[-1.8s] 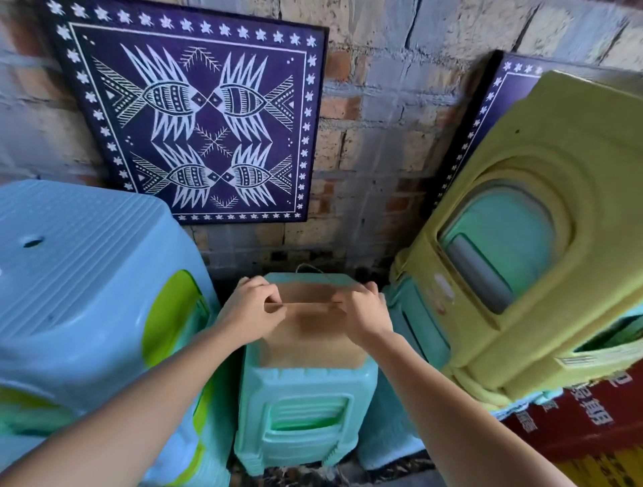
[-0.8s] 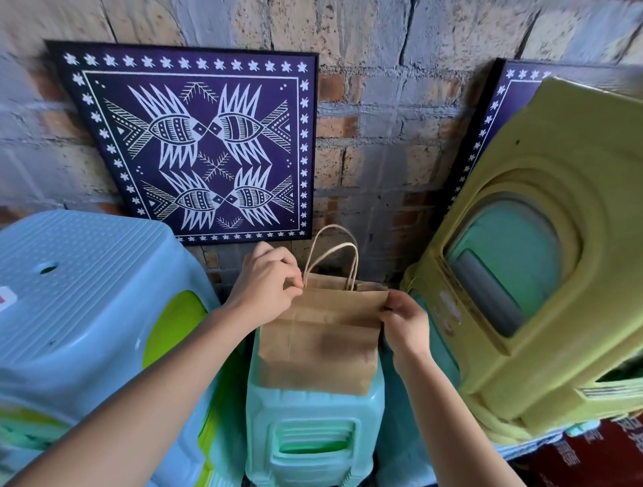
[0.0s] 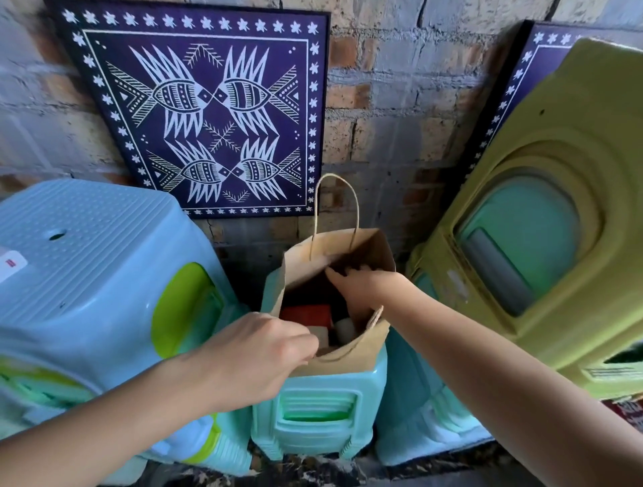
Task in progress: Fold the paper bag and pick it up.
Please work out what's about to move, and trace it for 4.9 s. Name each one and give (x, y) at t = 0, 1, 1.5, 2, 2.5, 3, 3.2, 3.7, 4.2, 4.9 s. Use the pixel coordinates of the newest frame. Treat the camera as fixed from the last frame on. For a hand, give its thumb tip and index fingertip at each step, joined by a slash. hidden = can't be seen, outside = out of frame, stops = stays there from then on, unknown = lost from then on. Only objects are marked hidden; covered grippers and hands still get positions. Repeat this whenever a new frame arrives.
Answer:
brown paper bag: (334, 301) hidden hidden (323, 337) (328, 327) (331, 321) (339, 305) (340, 298) (335, 286) (330, 302)
red box: (305, 315) hidden hidden (299, 315) (315, 319) (320, 304) (324, 296) (317, 301) (317, 287) hidden
red box: hidden hidden hidden hidden (320, 317) (321, 324) (331, 314) (322, 320) (310, 308) hidden
small round gray container: (345, 329) hidden hidden hidden (359, 336) (356, 335) (362, 326) (362, 317) (361, 307) hidden

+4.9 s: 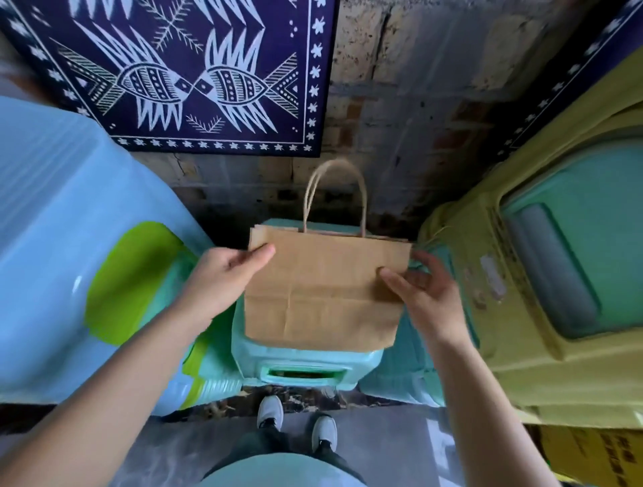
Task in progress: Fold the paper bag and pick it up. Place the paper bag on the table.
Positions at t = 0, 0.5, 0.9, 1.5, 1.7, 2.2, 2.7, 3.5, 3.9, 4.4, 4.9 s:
brown paper bag: (325, 289) (318, 303) (319, 304) (235, 371) outside hidden hidden hidden hidden hidden outside
left hand: (280, 254)/(265, 273) (279, 297)/(276, 293) (261, 295)/(280, 277) (126, 419)/(151, 385) outside unknown
right hand: (376, 275)/(401, 251) (359, 296)/(358, 295) (369, 304)/(364, 289) (294, 324)/(284, 316) (121, 477)/outside outside unknown

